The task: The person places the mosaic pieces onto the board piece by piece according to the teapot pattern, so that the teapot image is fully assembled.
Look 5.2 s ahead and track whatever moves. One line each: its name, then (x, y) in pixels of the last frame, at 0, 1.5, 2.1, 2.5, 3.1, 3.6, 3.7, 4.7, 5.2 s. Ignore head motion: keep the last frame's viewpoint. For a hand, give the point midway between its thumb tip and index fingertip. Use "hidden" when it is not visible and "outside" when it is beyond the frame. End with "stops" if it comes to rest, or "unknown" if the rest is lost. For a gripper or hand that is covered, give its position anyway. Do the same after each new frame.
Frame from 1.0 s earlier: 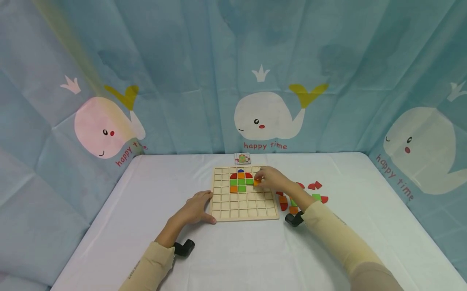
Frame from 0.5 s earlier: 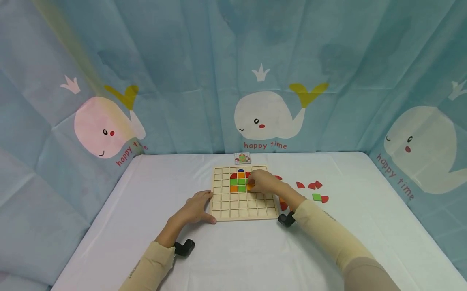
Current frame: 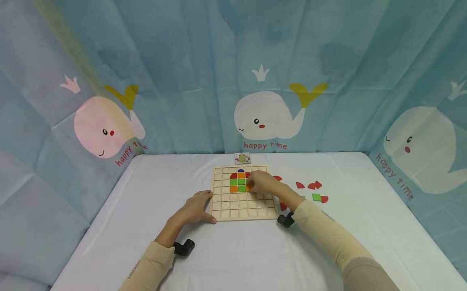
green square tile: hidden (302, 200) (302, 200) (302, 200) (301, 199) (301, 199) (302, 199) (284, 192) (264, 189)
right hand: (244, 190) (261, 180) (276, 183) (285, 189) (296, 203) (297, 204) (297, 204) (278, 194) (259, 191)

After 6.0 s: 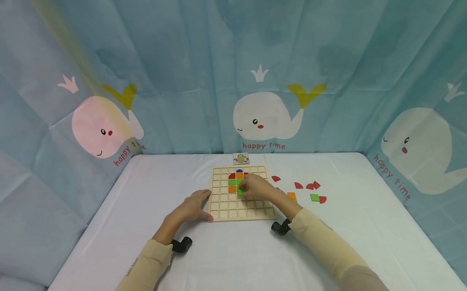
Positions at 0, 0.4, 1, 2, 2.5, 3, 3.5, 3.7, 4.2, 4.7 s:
green square tile: (241, 192) (234, 195) stops
right hand: (235, 194) (228, 197) (226, 199) (243, 193) (261, 189) (279, 196) (286, 197) stops

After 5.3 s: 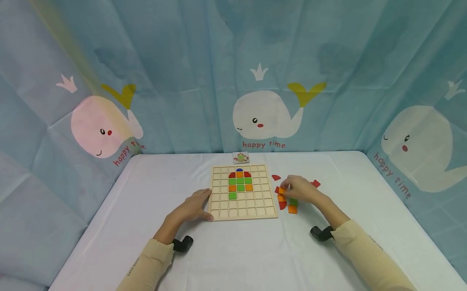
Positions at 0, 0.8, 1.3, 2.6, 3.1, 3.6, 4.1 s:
orange square tile: (282, 191) (259, 189) (246, 193) (241, 195) stops
right hand: (278, 193) (254, 191) (240, 195) (251, 187) (274, 185) (294, 191) (307, 199)

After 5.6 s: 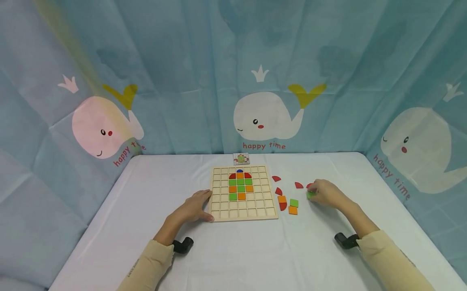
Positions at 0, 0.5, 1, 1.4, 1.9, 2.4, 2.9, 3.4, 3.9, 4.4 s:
green square tile: (311, 195) (302, 192) (292, 190) (284, 188) (273, 188) (263, 190) (255, 192) (250, 194) stops
right hand: (306, 198) (296, 195) (286, 192) (278, 191) (267, 191) (257, 192) (248, 196) (243, 198) (243, 198) (248, 196)

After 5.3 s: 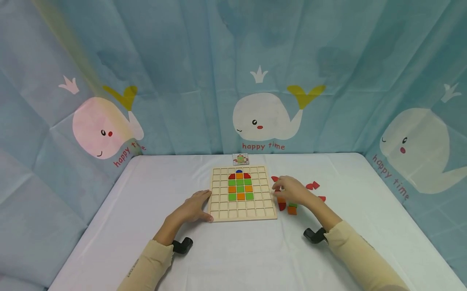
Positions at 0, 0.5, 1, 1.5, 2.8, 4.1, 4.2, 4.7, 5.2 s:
orange square tile: (292, 211) (292, 211) (292, 211) (292, 211) (291, 211) (294, 213) (293, 213) (285, 207) (271, 201)
right hand: (269, 194) (275, 192) (283, 197) (287, 207) (286, 214) (288, 218) (288, 218) (280, 212) (266, 205)

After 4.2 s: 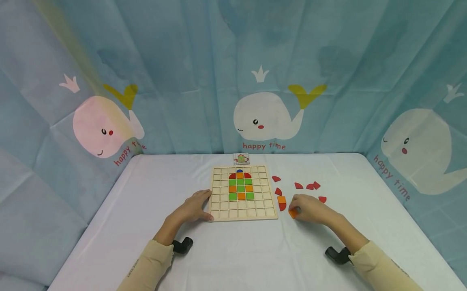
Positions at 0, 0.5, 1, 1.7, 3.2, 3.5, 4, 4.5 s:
orange square tile: (294, 213) (286, 207) (272, 201) (253, 198) (234, 203) stops
right hand: (288, 218) (281, 212) (266, 205) (246, 202) (226, 208) (227, 208) (227, 208) (241, 203)

